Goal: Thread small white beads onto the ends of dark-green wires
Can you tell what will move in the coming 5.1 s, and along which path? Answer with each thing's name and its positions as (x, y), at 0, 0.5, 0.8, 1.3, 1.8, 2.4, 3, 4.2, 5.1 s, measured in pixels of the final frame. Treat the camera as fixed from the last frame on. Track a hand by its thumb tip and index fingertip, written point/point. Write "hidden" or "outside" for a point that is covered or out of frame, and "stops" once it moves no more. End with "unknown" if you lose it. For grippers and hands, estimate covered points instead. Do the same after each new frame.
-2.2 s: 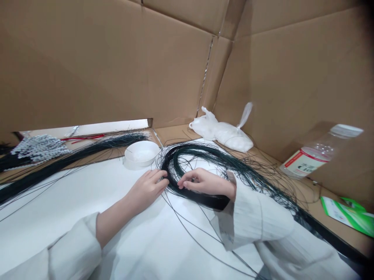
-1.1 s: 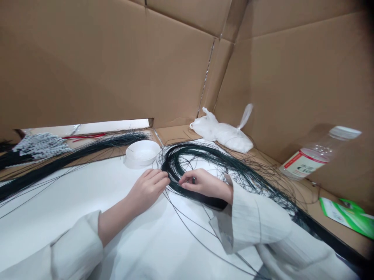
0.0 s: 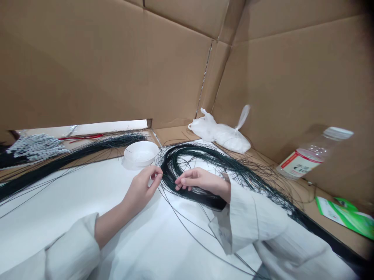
single dark-green wire: (168, 198) (161, 191) (170, 204) (161, 192) (175, 210) (132, 185) (132, 184) (135, 175) (140, 174)
left hand: (160, 175)/(162, 176) (151, 168)/(151, 170) (163, 179)/(169, 169) (146, 167)/(149, 169) (171, 186)/(168, 169) (169, 187)/(175, 186) (169, 184)/(173, 186) (131, 152)/(142, 156) (143, 162)/(152, 165)
right hand: (180, 182)/(176, 185) (192, 166)/(197, 175) (185, 173)/(191, 181) (191, 165)/(199, 175) (181, 178)/(187, 189) (180, 180)/(186, 192) (182, 177)/(189, 189) (157, 128)/(159, 130) (149, 115)/(153, 118)

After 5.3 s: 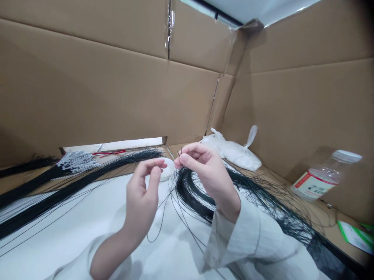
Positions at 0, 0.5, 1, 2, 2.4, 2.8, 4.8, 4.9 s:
single dark-green wire: (165, 201) (162, 207) (164, 204) (170, 196) (163, 170) (166, 149) (119, 124) (129, 118)
left hand: (162, 170)/(167, 166) (167, 170)/(169, 174) (159, 174)/(161, 177) (158, 175)/(157, 178) (146, 174)/(150, 177) (125, 162)/(125, 168) unknown
right hand: (181, 156)/(181, 156) (170, 173)/(173, 168) (169, 175)/(168, 175) (174, 179)/(165, 178) (171, 170)/(162, 171) (192, 147)/(190, 150) (217, 127)/(208, 126) (234, 120)/(225, 119)

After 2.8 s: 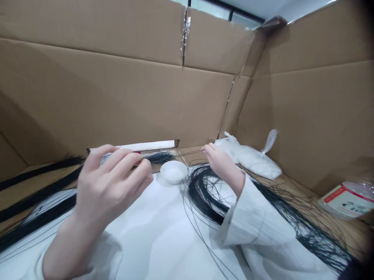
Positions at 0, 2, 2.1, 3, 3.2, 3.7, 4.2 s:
single dark-green wire: (180, 156) (140, 133) (148, 126) (179, 215) (184, 210) (204, 239) (208, 247)
right hand: (205, 153)/(203, 155) (233, 136)/(223, 134) (252, 128)/(241, 126) (237, 159)/(238, 156) (192, 183)/(193, 177) (174, 206)/(175, 206) (174, 208)/(177, 211)

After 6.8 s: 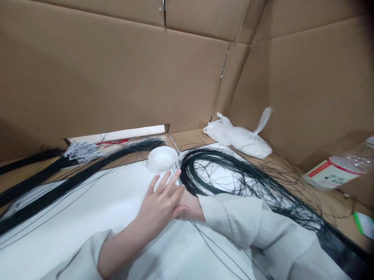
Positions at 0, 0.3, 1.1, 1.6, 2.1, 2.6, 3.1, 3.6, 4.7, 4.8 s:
single dark-green wire: (202, 233) (203, 235) (210, 228) stops
left hand: (189, 209)/(186, 188) (176, 188)/(174, 180) (164, 165)/(170, 159) (170, 163)/(170, 161) (165, 158)/(167, 157) (164, 156)/(168, 154) (166, 154)/(168, 153) (167, 155)/(168, 152) (158, 160)/(160, 157) (158, 169)/(161, 167)
right hand: (168, 196)/(180, 178) (164, 199)/(154, 196) (172, 191)/(172, 192) (168, 192)/(169, 194) (174, 188)/(171, 189) stops

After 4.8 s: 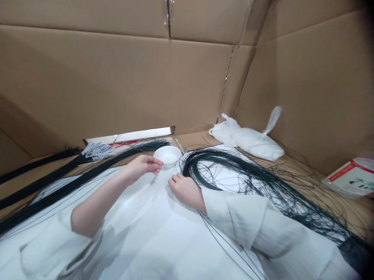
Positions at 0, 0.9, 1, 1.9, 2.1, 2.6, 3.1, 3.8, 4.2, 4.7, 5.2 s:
left hand: (160, 167)/(163, 165) (163, 188)/(170, 187) (164, 184)/(170, 184) (159, 175)/(162, 172) (160, 176)/(164, 174) (159, 177)/(166, 173) (155, 169)/(156, 168) (145, 175)/(150, 173) (157, 180)/(158, 177) (163, 180)/(163, 179) (157, 178)/(159, 178)
right hand: (175, 186)/(173, 187) (172, 186)/(172, 185) (173, 187)/(172, 186) (169, 183)/(166, 185) (165, 189)/(161, 190) (165, 191)/(160, 189) (168, 182)/(165, 184) (170, 180)/(169, 183) (170, 180)/(170, 185) (166, 184)/(166, 189) (164, 191)/(161, 194)

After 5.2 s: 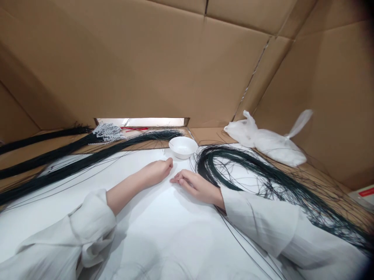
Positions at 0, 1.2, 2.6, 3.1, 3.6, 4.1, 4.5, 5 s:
single dark-green wire: (231, 227) (232, 224) (229, 221) (227, 220) (227, 222) (225, 216) stops
left hand: (170, 168)/(172, 168) (159, 164)/(163, 166) (193, 142)/(191, 143) (167, 156)/(166, 162) (158, 171)/(163, 171) (154, 172)/(163, 168) (152, 172)/(159, 168) (156, 169)/(160, 169)
right hand: (181, 181)/(177, 184) (185, 177)/(185, 181) (184, 183)/(184, 185) (186, 179)/(186, 182) (189, 170)/(188, 175) (189, 170)/(188, 175) (189, 170)/(188, 175) (185, 175)/(182, 175)

